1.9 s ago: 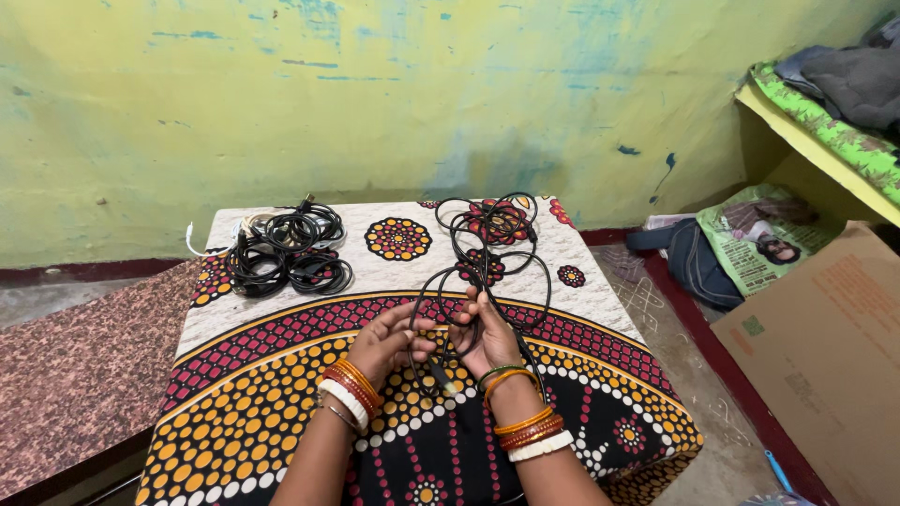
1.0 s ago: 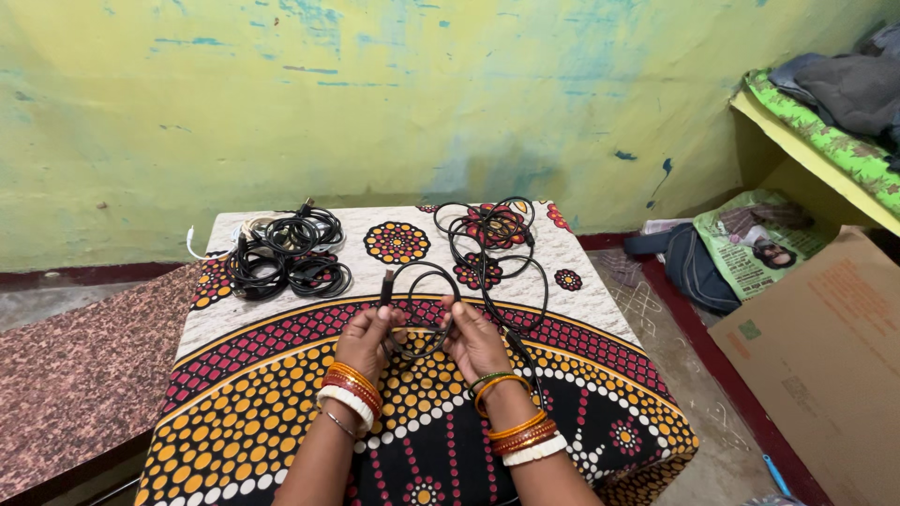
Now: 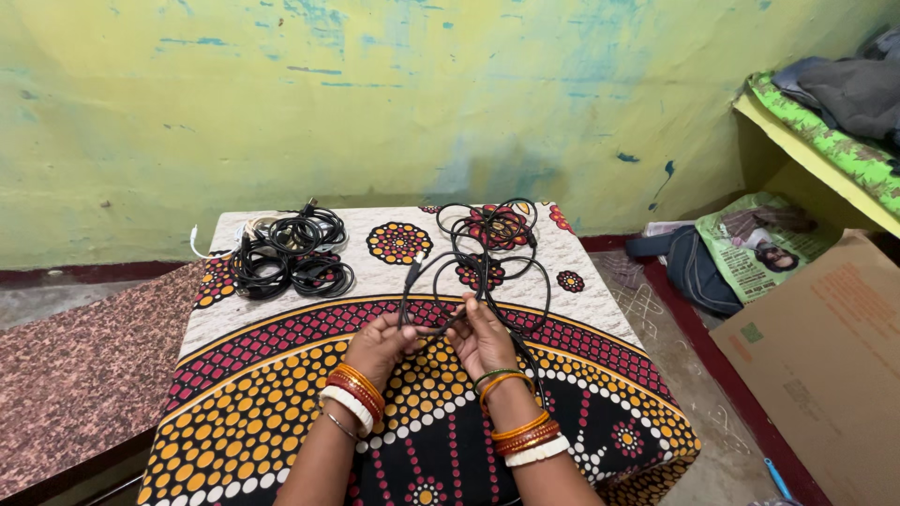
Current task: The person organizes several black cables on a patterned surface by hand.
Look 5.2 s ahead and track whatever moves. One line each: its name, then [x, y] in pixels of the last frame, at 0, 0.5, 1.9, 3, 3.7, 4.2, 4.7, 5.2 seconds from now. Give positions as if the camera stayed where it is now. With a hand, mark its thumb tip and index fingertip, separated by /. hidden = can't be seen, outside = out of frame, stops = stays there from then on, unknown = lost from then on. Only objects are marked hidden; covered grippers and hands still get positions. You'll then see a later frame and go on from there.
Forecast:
black USB cable: [442, 298] [407, 308] [412, 317] [411, 328] [507, 169] [457, 252] [432, 298] [417, 320]
left hand: [410, 327]/[409, 319] [381, 311]/[388, 298] [400, 310]/[404, 314] [388, 316]/[403, 325] [401, 306]/[408, 320] [396, 369]/[374, 315] [421, 293]/[429, 299] [378, 303]/[392, 319]
right hand: [472, 302]/[464, 299] [433, 321]/[425, 323] [428, 341]/[416, 315] [418, 339]/[430, 341] [558, 169]/[535, 180] [495, 250]/[475, 260] [459, 296]/[442, 305] [433, 325]/[421, 325]

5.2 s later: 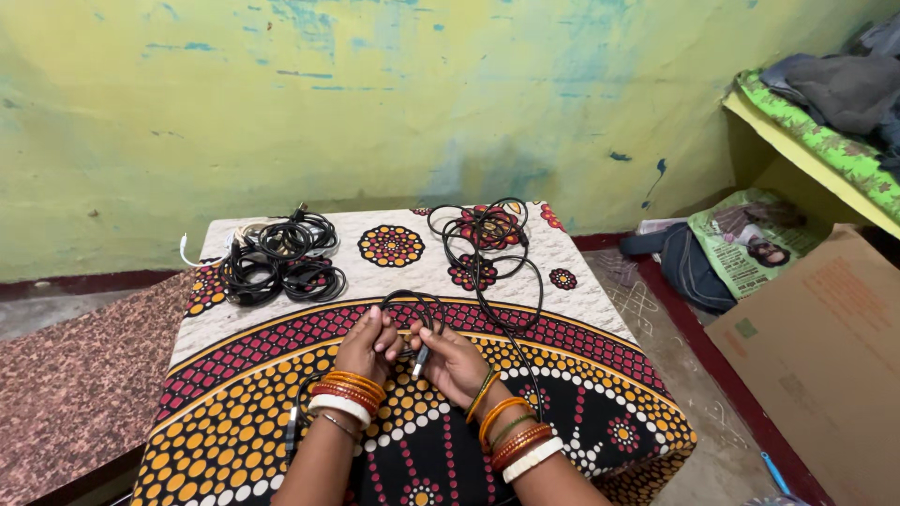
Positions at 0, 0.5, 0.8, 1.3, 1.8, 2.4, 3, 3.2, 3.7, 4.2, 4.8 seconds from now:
black USB cable: [412, 325] [411, 336] [416, 338] [427, 328] [461, 308] [433, 307] [434, 343] [432, 349] [431, 349] [430, 348] [408, 340]
left hand: [372, 308]/[386, 324] [385, 311]/[386, 331] [386, 306]/[382, 337] [381, 299]/[413, 319] [426, 345]/[430, 362] [406, 314]/[415, 315] [411, 324]/[426, 336] [410, 323]/[422, 338] [410, 313]/[418, 340] [406, 311]/[413, 335] [376, 306]/[386, 328]
right hand: [428, 330]/[416, 330] [438, 319]/[419, 336] [454, 309]/[425, 339] [466, 304]/[456, 329] [505, 293]/[489, 306] [467, 309]/[450, 313] [447, 322]/[444, 292] [445, 323]/[429, 308] [459, 311]/[424, 311] [457, 316]/[431, 307] [437, 323]/[421, 325]

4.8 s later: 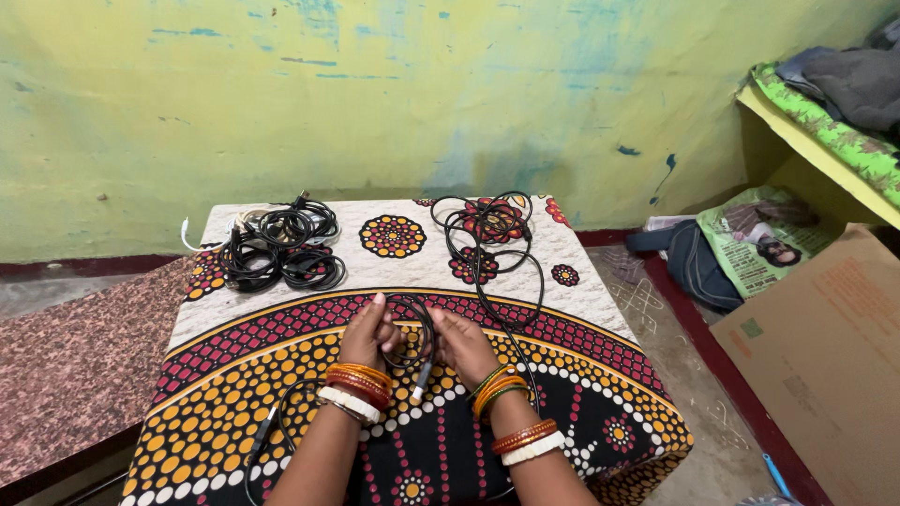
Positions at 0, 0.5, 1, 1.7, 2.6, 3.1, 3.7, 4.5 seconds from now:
black USB cable: [406, 332] [416, 339] [427, 341] [472, 295] [424, 295] [414, 325] stops
left hand: [375, 296]/[384, 319] [395, 303]/[393, 326] [444, 330]/[426, 329] [411, 330]/[410, 320] [391, 286]/[408, 300] [385, 299]/[396, 316] [388, 302]/[399, 321] [393, 303]/[402, 325]
right hand: [435, 315]/[420, 317] [432, 324]/[420, 329] [447, 321]/[423, 351] [519, 291]/[496, 309] [449, 307]/[428, 315] [454, 302]/[425, 315] [445, 305]/[436, 324] [435, 313]/[422, 320]

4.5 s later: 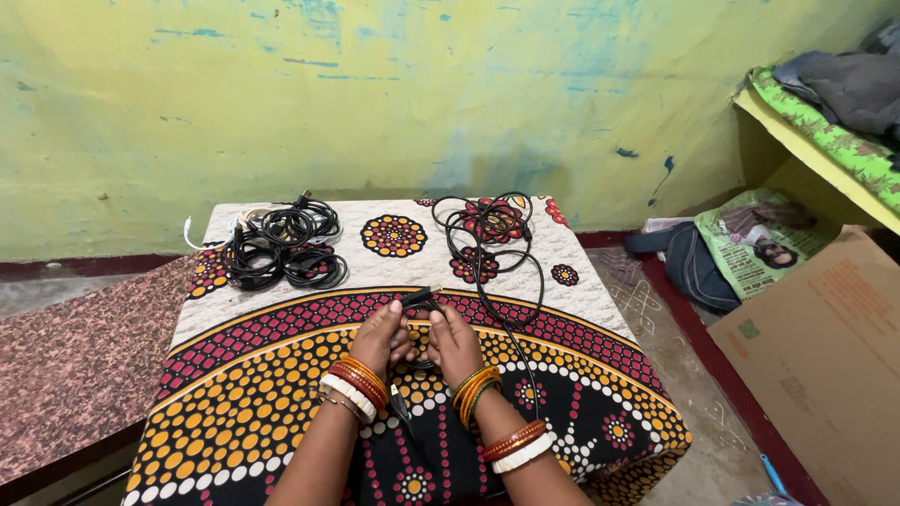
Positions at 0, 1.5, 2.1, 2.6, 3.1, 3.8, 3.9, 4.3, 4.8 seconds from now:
black USB cable: [418, 329] [388, 298] [440, 303] [440, 309] [435, 313] [372, 297] [376, 298] [404, 313] [407, 319]
left hand: [393, 302]/[402, 325] [342, 293]/[364, 303] [404, 316]/[427, 322] [378, 275]/[412, 281] [412, 308]/[424, 302] [342, 299]/[352, 305] [345, 301]/[357, 307] [378, 303]/[384, 316] [383, 302]/[391, 316]
right hand: [435, 312]/[422, 320] [447, 312]/[452, 302] [473, 296]/[461, 314] [473, 296]/[462, 317] [467, 299]/[454, 318] [460, 304]/[459, 315] [462, 303]/[457, 305] [434, 322]/[437, 316] [428, 326]/[446, 319]

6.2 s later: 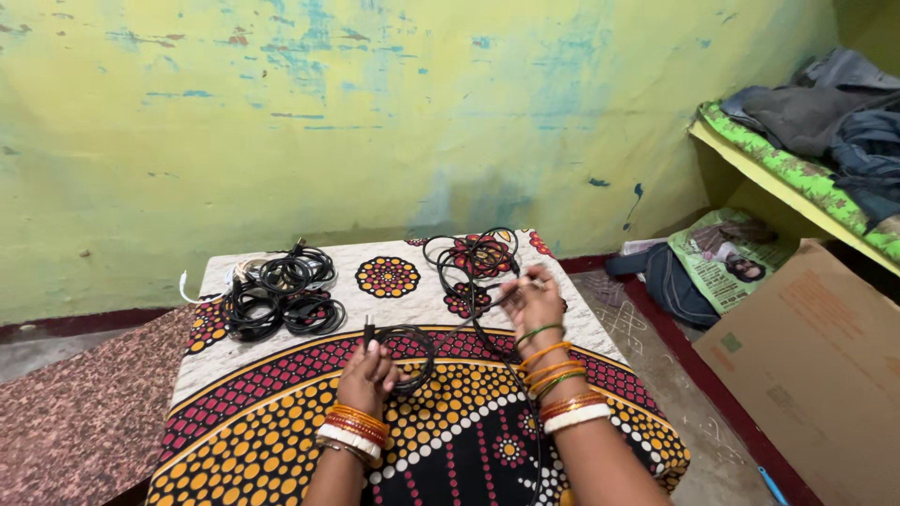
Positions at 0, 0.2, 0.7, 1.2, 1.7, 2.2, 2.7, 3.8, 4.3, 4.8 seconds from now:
black USB cable: [402, 357] [419, 364] [425, 375] [410, 377] [418, 372] [420, 373] [431, 383] [383, 344] [380, 345] [391, 350]
left hand: [373, 341]/[383, 354] [389, 344]/[399, 360] [407, 347]/[412, 354] [390, 340]/[400, 350] [396, 341]/[401, 354] [391, 342]/[402, 358] [414, 354]/[417, 371] [365, 350]/[382, 343] [378, 350]/[378, 338] [384, 350]/[381, 340]
right hand: [525, 279]/[532, 270] [528, 274]/[541, 267] [448, 301]/[434, 288] [409, 358]/[396, 313] [420, 358]/[419, 326] [435, 337]/[418, 311] [446, 266]/[450, 245] [399, 369]/[391, 352] [401, 366]/[387, 354] [414, 353]/[425, 324]

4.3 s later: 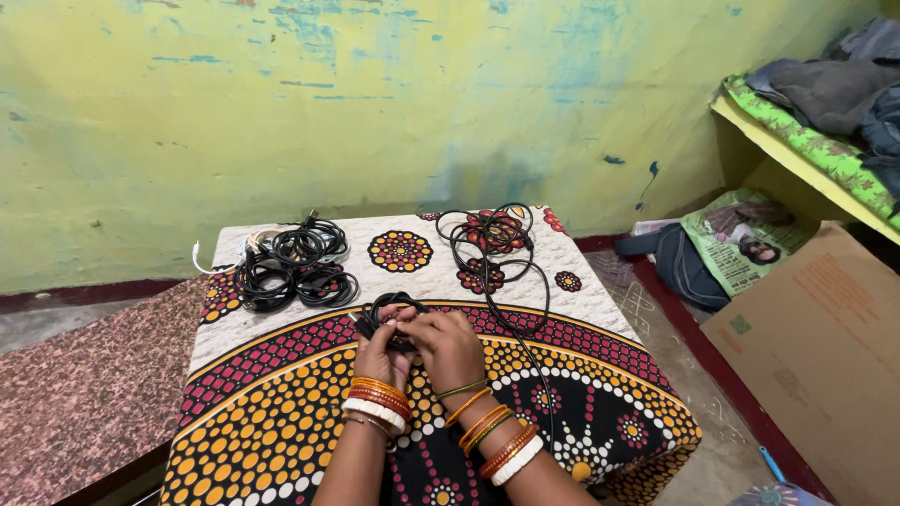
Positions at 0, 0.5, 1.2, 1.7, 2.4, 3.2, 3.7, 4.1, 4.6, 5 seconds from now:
black USB cable: [394, 318] [405, 322] [409, 325] [426, 320] [421, 323] [419, 326] [423, 317] [433, 308] [422, 317] [410, 319]
left hand: [391, 322]/[391, 311] [397, 323]/[395, 313] [397, 318]/[393, 320] [421, 333]/[417, 318] [407, 316]/[411, 315] [385, 313]/[398, 328] [409, 321]/[409, 319] [420, 319]/[422, 316] [393, 314]/[404, 329] [379, 314]/[394, 320]
right hand: [416, 339]/[402, 326] [428, 326]/[438, 298] [425, 338]/[435, 302] [441, 326]/[448, 300] [436, 327]/[441, 304] [424, 335]/[430, 314] [458, 311]/[449, 306] [466, 308]/[462, 304] [438, 328]/[447, 319] [419, 350]/[433, 334]

